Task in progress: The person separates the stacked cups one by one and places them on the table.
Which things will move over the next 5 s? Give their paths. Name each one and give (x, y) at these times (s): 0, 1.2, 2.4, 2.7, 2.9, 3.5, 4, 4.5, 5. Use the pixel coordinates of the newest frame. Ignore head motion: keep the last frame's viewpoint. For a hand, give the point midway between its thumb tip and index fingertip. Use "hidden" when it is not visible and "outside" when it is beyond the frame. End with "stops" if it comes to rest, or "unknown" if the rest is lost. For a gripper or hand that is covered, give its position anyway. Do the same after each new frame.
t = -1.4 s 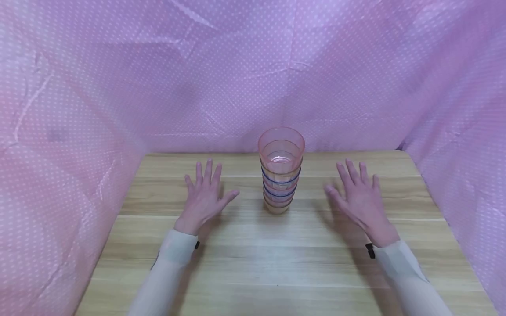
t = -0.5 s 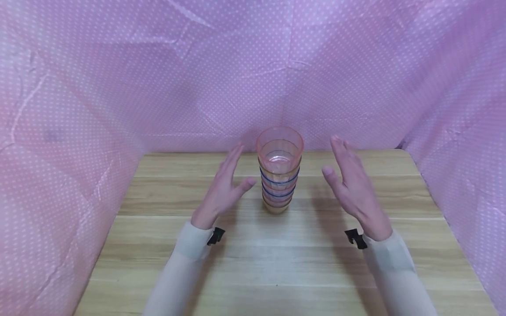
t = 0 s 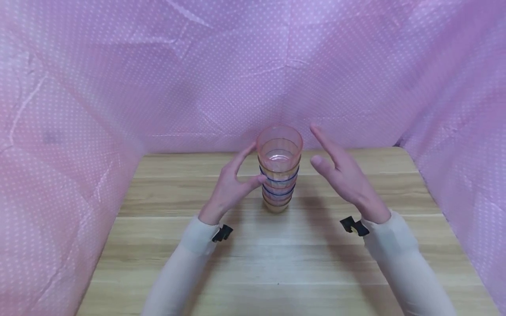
pink translucent cup: (279, 150) (279, 150) (290, 137) (307, 133) (317, 133) (337, 151) (330, 170) (328, 180) (327, 189)
left hand: (259, 158) (270, 160) stops
right hand: (311, 140) (282, 146) (297, 131) (314, 129) (323, 130) (343, 150) (335, 168) (333, 180) (329, 188)

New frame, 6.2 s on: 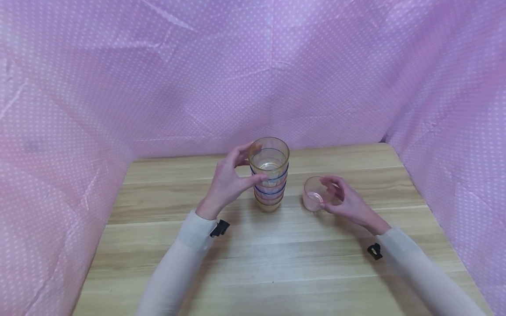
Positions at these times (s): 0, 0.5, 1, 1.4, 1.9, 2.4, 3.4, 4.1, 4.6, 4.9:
left hand: (259, 161) (259, 161) (260, 160) (244, 160) (255, 168) (258, 169) (261, 172) stops
right hand: (322, 194) (325, 189) (324, 167) (302, 155) (275, 151) (271, 156) (271, 157) (269, 156) (270, 156) (274, 153)

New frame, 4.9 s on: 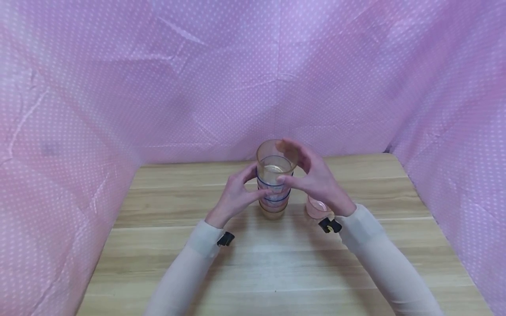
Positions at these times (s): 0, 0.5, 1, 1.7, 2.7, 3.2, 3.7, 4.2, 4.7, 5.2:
yellow translucent cup: (277, 162) (288, 152) (318, 149) (353, 158) (363, 180) (360, 189) (354, 196) stops
right hand: (279, 160) (292, 150) (324, 148) (357, 159) (368, 180) (364, 187) (358, 193) (356, 196) (357, 197) (359, 187)

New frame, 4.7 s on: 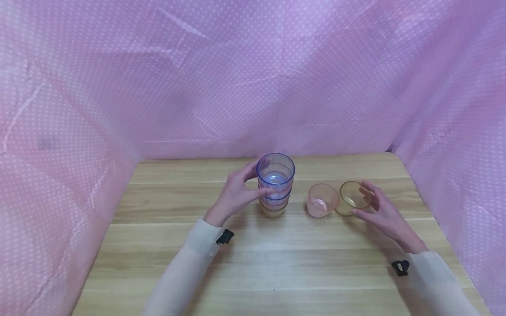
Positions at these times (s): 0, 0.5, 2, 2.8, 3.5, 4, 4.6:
right hand: (359, 197) (362, 187) (299, 178) (281, 170) stops

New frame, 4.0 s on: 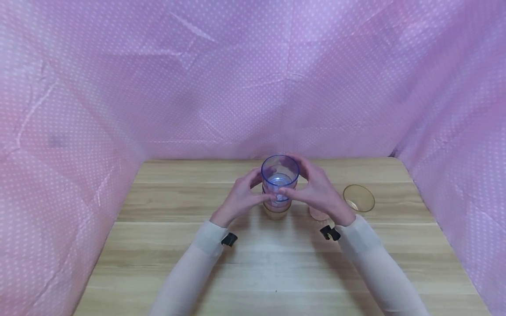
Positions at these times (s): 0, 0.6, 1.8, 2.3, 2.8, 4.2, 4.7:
blue translucent cup: (280, 175) (280, 175) (282, 169) (300, 163) (320, 170) (365, 193) (380, 197)
right hand: (281, 174) (282, 174) (285, 169) (303, 164) (324, 171) (370, 197) (387, 201)

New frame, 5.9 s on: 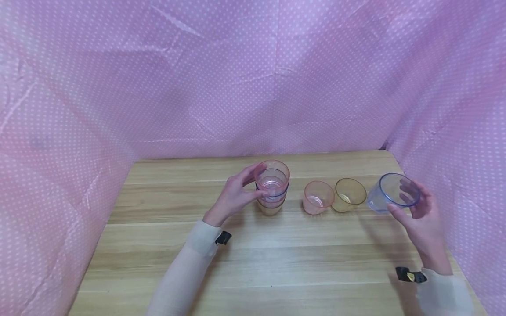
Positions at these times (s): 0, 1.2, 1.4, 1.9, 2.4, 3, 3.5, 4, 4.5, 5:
blue translucent cup: (394, 193) (384, 194) (383, 195) stops
right hand: (403, 197) (388, 195) (387, 196) (387, 197) (397, 196) (388, 195) (350, 192) (312, 184) (287, 177) (277, 177)

